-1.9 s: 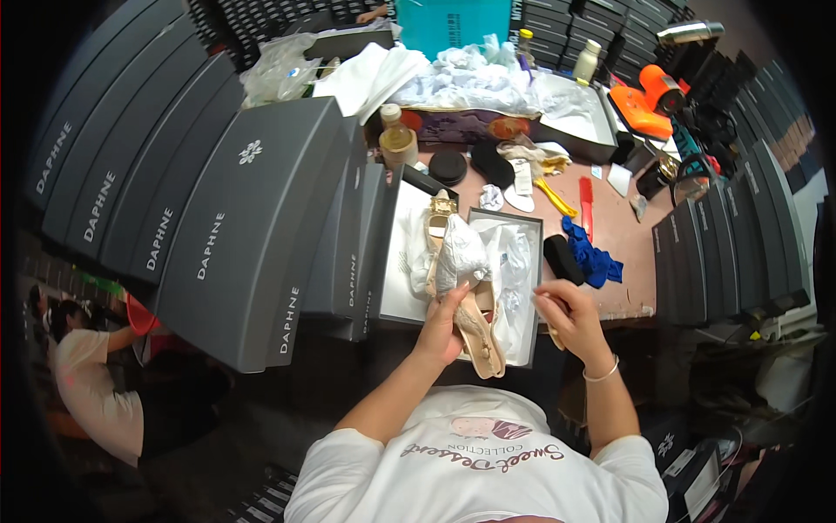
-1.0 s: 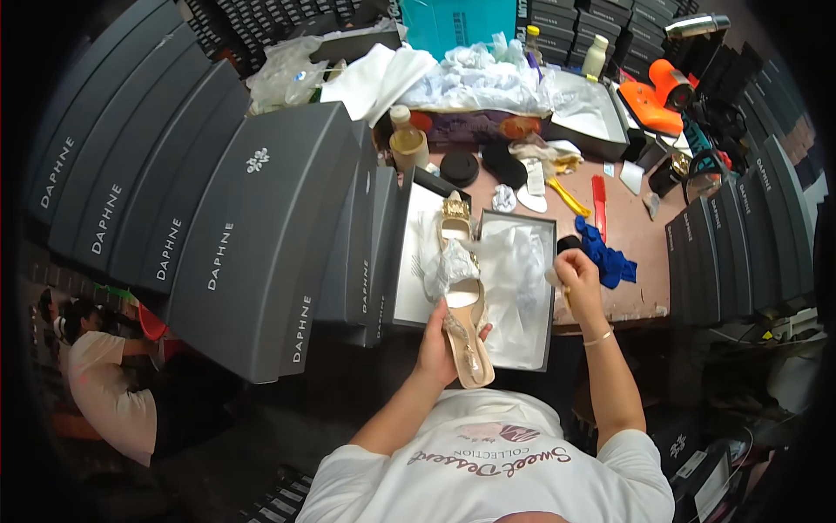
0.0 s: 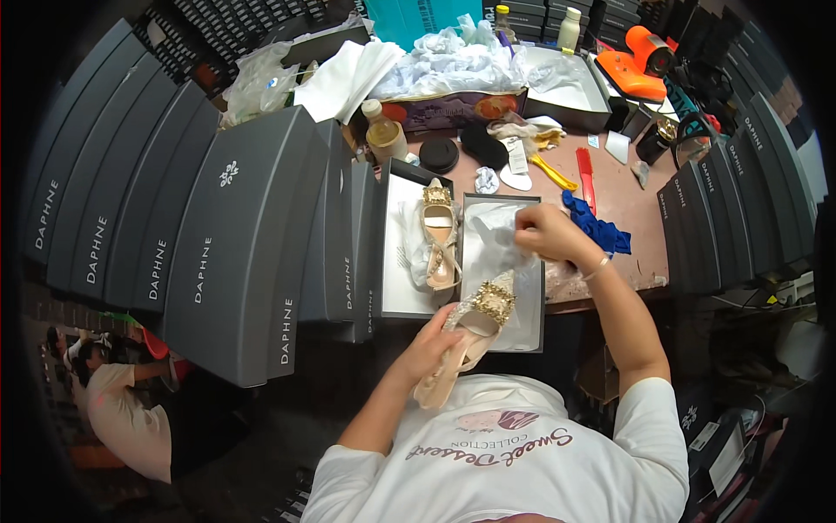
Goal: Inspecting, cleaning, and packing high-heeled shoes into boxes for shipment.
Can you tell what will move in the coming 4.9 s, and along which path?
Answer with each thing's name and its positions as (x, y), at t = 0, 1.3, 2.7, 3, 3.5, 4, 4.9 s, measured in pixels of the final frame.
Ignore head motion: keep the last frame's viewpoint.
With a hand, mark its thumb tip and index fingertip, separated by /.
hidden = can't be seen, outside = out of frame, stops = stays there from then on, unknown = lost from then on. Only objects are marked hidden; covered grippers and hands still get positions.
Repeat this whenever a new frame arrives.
beige high-heeled shoe with gold buckle: (468, 340) (452, 361) (463, 355) (457, 358) (456, 378) (452, 379) (440, 382)
left hand: (460, 332)/(465, 304) (436, 322)/(471, 320) (440, 323)/(459, 304) (440, 323)/(464, 307) (437, 341)/(463, 323) (422, 339)/(467, 338) (414, 342)/(457, 336)
right hand: (522, 239)/(526, 244) (473, 350)/(476, 343) (463, 353)/(473, 355) (459, 360)/(467, 359) (451, 350)/(458, 346) (468, 371)/(472, 365) (450, 366)/(457, 360)

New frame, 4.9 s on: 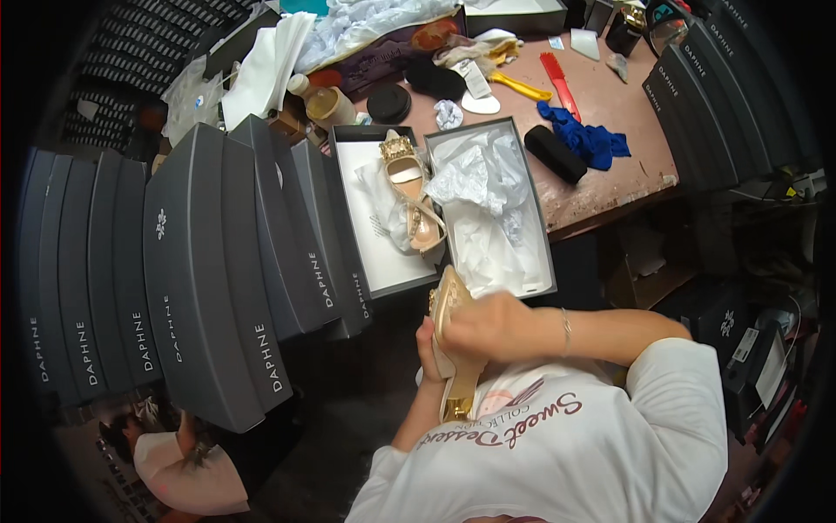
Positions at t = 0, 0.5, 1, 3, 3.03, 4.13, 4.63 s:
beige high-heeled shoe with gold buckle: (455, 346) (467, 341) (472, 326) (483, 185) stops
translucent white wrapping sheet: (468, 180) (468, 180) (468, 180) (492, 204) (493, 206) (463, 279) (480, 278)
left hand: (413, 314)/(459, 292) (419, 311)/(473, 292) (437, 293)/(482, 271) (481, 237)/(474, 208) (474, 246)/(471, 221) (412, 278)/(399, 260) (377, 273)/(380, 256)
right hand: (456, 333)/(462, 325) (476, 330)/(484, 323) (522, 91)/(527, 83) (529, 183)/(523, 163) (545, 166)/(537, 145) (525, 256)/(521, 249) (576, 268)/(581, 260)

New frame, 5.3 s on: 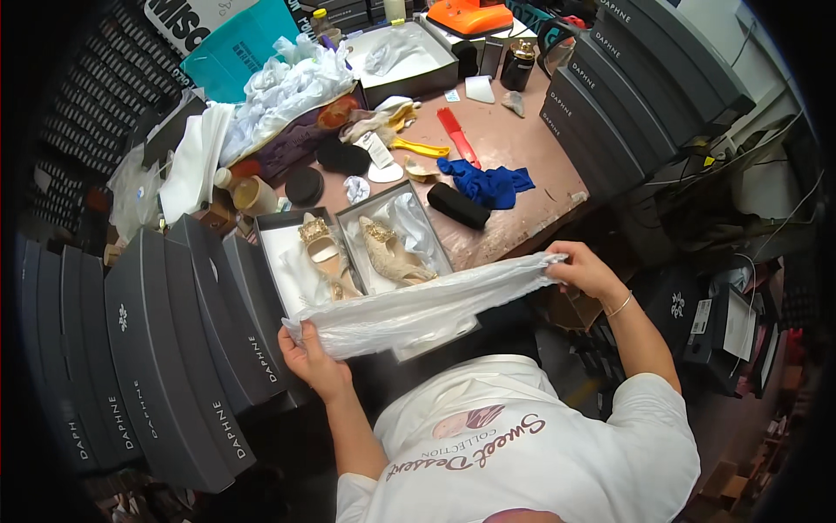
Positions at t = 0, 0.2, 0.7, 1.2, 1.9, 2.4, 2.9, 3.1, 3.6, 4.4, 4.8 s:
beige high-heeled shoe with gold buckle: (328, 259) (328, 259) (328, 259) (328, 259) (328, 259) (328, 259) (328, 259) (328, 259) (337, 267) (377, 331) (429, 402)
translucent white wrapping sheet: (421, 307) (417, 303) (399, 310) (413, 294) (409, 278) (379, 272) (395, 283) (380, 293) (448, 264) (417, 249) (409, 327)
left hand: (306, 322)/(298, 316) (308, 314)/(302, 309) (305, 316)/(296, 312) (298, 305)/(296, 301) (290, 286)/(291, 277) (296, 264)/(293, 255) (303, 267)/(299, 259) (305, 279)/(299, 271) (344, 281)/(331, 274) (357, 361)/(349, 330) (386, 391)/(404, 356)
right hand: (550, 267)/(547, 268) (551, 269)/(545, 253) (519, 267)/(515, 260) (540, 255)/(535, 235) (520, 237)/(512, 224) (472, 264)/(466, 256) (485, 282)/(474, 254) (399, 276)/(389, 252) (469, 251)/(469, 244) (415, 231)/(415, 227) (439, 348)/(430, 348)

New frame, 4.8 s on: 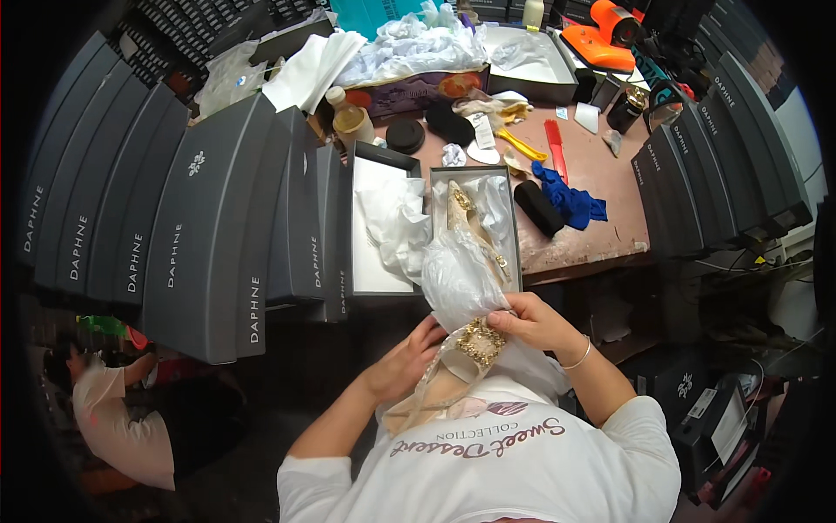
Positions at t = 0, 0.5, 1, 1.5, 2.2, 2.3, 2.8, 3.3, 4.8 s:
beige high-heeled shoe with gold buckle: (455, 366) (443, 371) (438, 362) (433, 360) (440, 361) (440, 361) (429, 370) (426, 374) (426, 334)
translucent white wrapping sheet: (468, 288) (430, 299) (422, 307) (412, 311) (412, 312) (412, 313) (461, 301) (453, 317) (421, 277)
left hand: (422, 339)/(446, 317) (440, 356)/(448, 320) (440, 354)/(444, 320) (431, 351)/(435, 320) (435, 349)/(443, 330) (438, 348)/(445, 327) (436, 319)/(429, 287) (429, 349)/(438, 299) (413, 300)/(399, 264)
right hand: (489, 316)/(477, 315) (470, 320)/(455, 298) (481, 318)/(473, 307) (477, 307)/(462, 299) (483, 302)/(469, 287) (479, 300)/(463, 271) (459, 342)/(443, 334) (469, 361)/(456, 350) (438, 247)/(450, 253)

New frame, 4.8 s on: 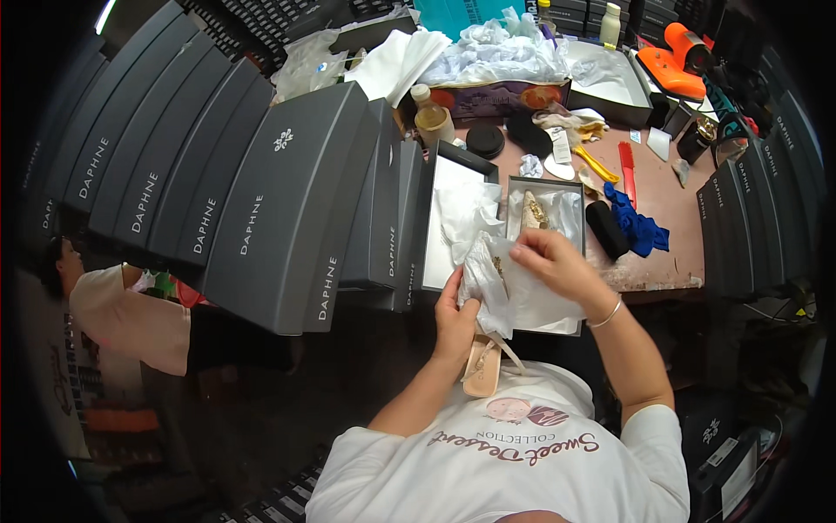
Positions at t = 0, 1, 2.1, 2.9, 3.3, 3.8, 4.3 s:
beige high-heeled shoe with gold buckle: (533, 222) (533, 222) (533, 222) (533, 222) (533, 222) (539, 238) (532, 245)
beige high-heeled shoe with gold buckle: (483, 337) (509, 329) (500, 331) (507, 331) (519, 327) (470, 258) (486, 216)
translucent white wrapping sheet: (489, 281) (504, 280) (489, 282) (503, 283) (523, 288) (470, 203) (498, 184)
left hand: (476, 303)/(467, 266) (501, 307)/(493, 264) (491, 314)/(479, 269) (500, 311)/(488, 268) (500, 311)/(503, 276) (460, 236)/(458, 222) (502, 257)/(497, 242)
right hand: (510, 255)/(520, 262) (509, 338)/(503, 318) (511, 309)/(508, 276) (517, 318)/(523, 276) (508, 259)/(511, 265) (542, 279)/(547, 242) (517, 302)/(510, 283)

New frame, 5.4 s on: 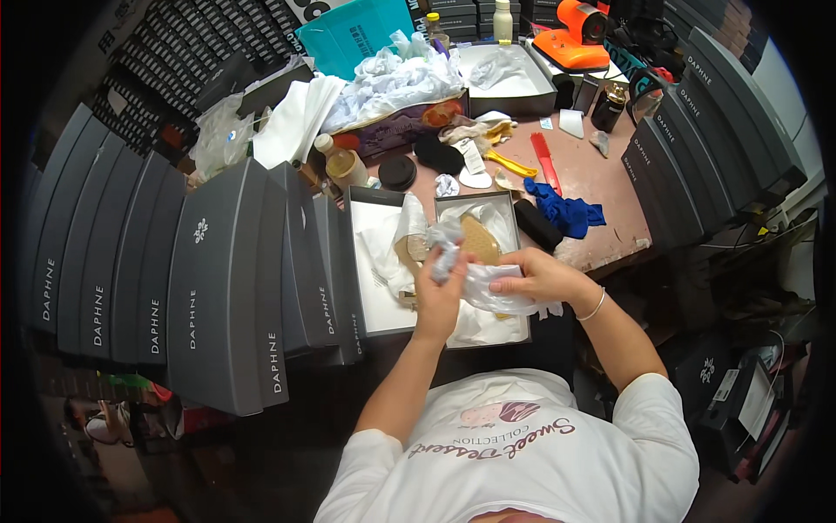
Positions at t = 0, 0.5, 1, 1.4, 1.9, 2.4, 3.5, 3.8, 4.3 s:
translucent white wrapping sheet: (481, 275) (464, 286) (459, 264) (422, 244) (442, 248) (468, 303) (489, 331) (499, 319) (540, 270)
left hand: (456, 254)/(449, 234) (377, 246)/(374, 241) (390, 214)/(386, 212) (335, 197)/(323, 184) (424, 255)/(419, 252) (452, 308)/(443, 303) (435, 324)/(433, 318) (392, 307)/(390, 305) (507, 273)/(480, 233)
right hand: (499, 283)/(504, 280) (561, 308)/(569, 300) (554, 321)/(555, 280) (462, 254)/(463, 249) (472, 257)/(474, 210) (559, 250)/(555, 243) (553, 297)/(553, 264) (532, 300)/(533, 295) (552, 276)/(551, 260)

